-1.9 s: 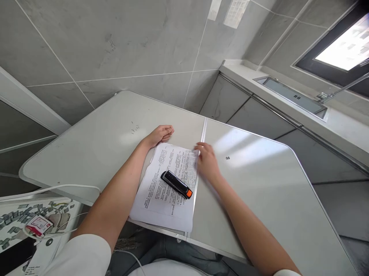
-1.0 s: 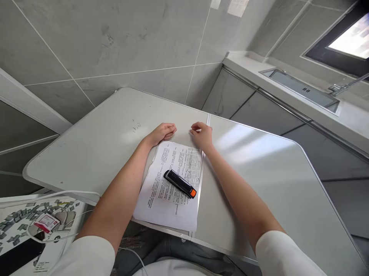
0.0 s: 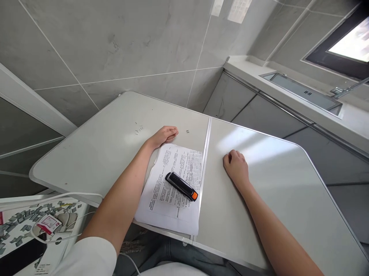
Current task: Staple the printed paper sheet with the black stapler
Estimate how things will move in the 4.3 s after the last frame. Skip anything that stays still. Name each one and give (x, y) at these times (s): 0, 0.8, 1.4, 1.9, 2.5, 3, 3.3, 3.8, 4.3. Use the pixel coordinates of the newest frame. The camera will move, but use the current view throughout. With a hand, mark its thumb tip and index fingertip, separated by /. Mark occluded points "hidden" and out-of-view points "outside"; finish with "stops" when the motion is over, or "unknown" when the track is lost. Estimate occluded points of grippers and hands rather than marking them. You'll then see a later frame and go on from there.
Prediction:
black stapler with orange tip: (182, 186) (182, 186) (182, 186) (182, 186) (182, 186) (182, 186) (182, 186) (193, 176) (195, 178)
printed paper sheet: (171, 189) (171, 189) (171, 189) (171, 189) (171, 189) (172, 188) (175, 184) (183, 177) (185, 178)
left hand: (180, 131)/(174, 137) (172, 138)/(168, 138) (172, 138)/(168, 138) (172, 137)/(168, 138) (175, 135)/(174, 139) (189, 150)/(185, 152) (190, 144)/(187, 146) (189, 140)/(190, 138) (190, 148)/(196, 142)
right hand: (228, 155)/(229, 160) (225, 156)/(228, 167) (225, 156)/(228, 168) (226, 156)/(229, 167) (226, 156)/(229, 167) (222, 155)/(227, 166) (200, 163)/(201, 168) (212, 166)/(210, 163) (211, 170)/(213, 169)

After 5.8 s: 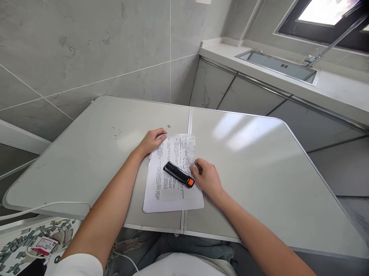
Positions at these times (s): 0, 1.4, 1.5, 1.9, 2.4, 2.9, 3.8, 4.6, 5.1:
black stapler with orange tip: (179, 174) (185, 173) (185, 173) (186, 173) (186, 173) (186, 168) (192, 149) stops
printed paper sheet: (172, 173) (181, 169) stops
left hand: (166, 137)/(166, 138) (170, 137)/(172, 131) (169, 137)/(172, 132) (170, 138)/(171, 136) (171, 141)/(172, 141) (174, 148)/(175, 148) (180, 154)/(177, 149) (178, 155)/(175, 150) (179, 158)/(183, 140)
right hand: (193, 167)/(198, 172) (197, 165)/(204, 171) (198, 165)/(209, 171) (201, 162)/(206, 169) (212, 153)/(215, 163) (189, 172)/(187, 164) (197, 152)/(202, 150) (198, 151)/(203, 151) (196, 151)/(194, 146)

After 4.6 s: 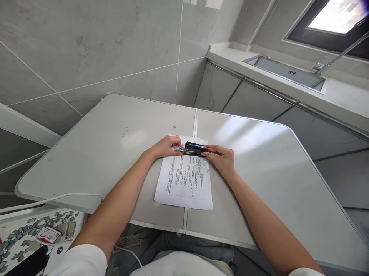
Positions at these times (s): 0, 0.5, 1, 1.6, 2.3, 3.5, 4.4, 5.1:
small strip of staples: (175, 126) (175, 126) (175, 126) (175, 126) (175, 126) hidden hidden (182, 136)
left hand: (183, 155)/(180, 150) (183, 158)/(188, 140) (183, 138)/(189, 138) (176, 132)/(178, 128) (185, 168)/(196, 157) (178, 136)/(179, 127) (168, 129)/(172, 130) (184, 138)/(182, 137)
right hand: (203, 153)/(207, 153) (201, 152)/(199, 147) (199, 159)/(191, 158) (200, 151)/(201, 146) (184, 170)/(176, 170) (221, 144)/(215, 138) (212, 147)/(208, 147) (200, 151)/(199, 147)

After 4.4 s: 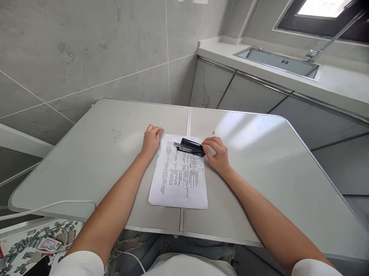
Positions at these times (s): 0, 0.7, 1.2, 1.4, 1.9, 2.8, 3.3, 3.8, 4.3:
black stapler with orange tip: (192, 147) (192, 146) (192, 146) (192, 146) (192, 146) (202, 143) (220, 155) (216, 166) (212, 164)
left hand: (160, 130)/(164, 131) (175, 138)/(173, 138) (180, 143)/(178, 139) (181, 145)/(179, 142) (176, 146)/(177, 144) (183, 148)/(184, 143) (175, 141)/(179, 139) (190, 150)/(192, 147) (198, 174)/(207, 159)
right hand: (204, 145)/(201, 146) (193, 151)/(192, 146) (193, 151)/(193, 147) (193, 151)/(193, 147) (193, 151)/(193, 147) (201, 146)/(204, 144) (219, 158)/(220, 153) (218, 170)/(207, 161) (214, 167)/(204, 159)

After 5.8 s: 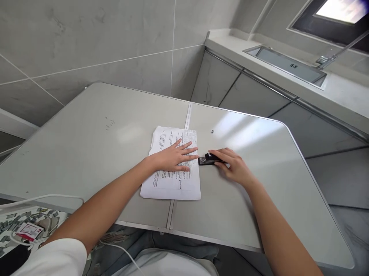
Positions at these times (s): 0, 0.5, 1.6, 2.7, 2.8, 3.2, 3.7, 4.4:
black stapler with orange tip: (213, 159) (214, 154) (216, 162) (215, 161) (215, 162) (203, 153) (193, 167) (217, 178)
printed paper sheet: (172, 164) (169, 164) (170, 167) (169, 167) (169, 167) (170, 168) (182, 173) (204, 180)
left hand: (189, 171)/(202, 158) (187, 162)/(191, 162) (189, 162)/(193, 150) (188, 160)/(192, 147) (188, 160)/(191, 146) (181, 144)/(188, 138) (159, 131)/(165, 130) (169, 134)/(171, 134)
right hand: (216, 163)/(209, 151) (214, 159)/(214, 153) (216, 167)/(218, 163) (213, 165)/(213, 160) (213, 166)/(213, 161) (200, 158)/(209, 161) (193, 171)/(198, 173) (226, 139)/(227, 141)

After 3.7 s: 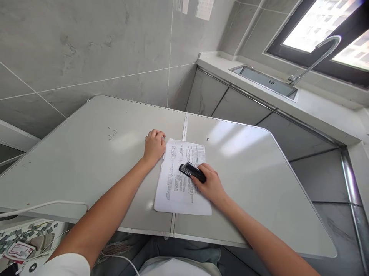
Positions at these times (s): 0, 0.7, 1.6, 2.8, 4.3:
black stapler with orange tip: (193, 172) (215, 181) (212, 181) (155, 169) (149, 171)
printed paper sheet: (183, 177) (203, 184) (201, 184) (144, 174) (147, 175)
small strip of staples: (208, 139) (208, 139) (209, 140) (158, 130) (149, 132)
left hand: (161, 139)/(166, 138) (170, 142)/(172, 142) (191, 160)/(198, 161) (133, 155)/(136, 151) (117, 157)/(124, 152)
right hand: (194, 176)/(198, 177) (221, 145)/(222, 147) (209, 140)/(207, 139) (158, 132)/(156, 129) (150, 174)/(144, 165)

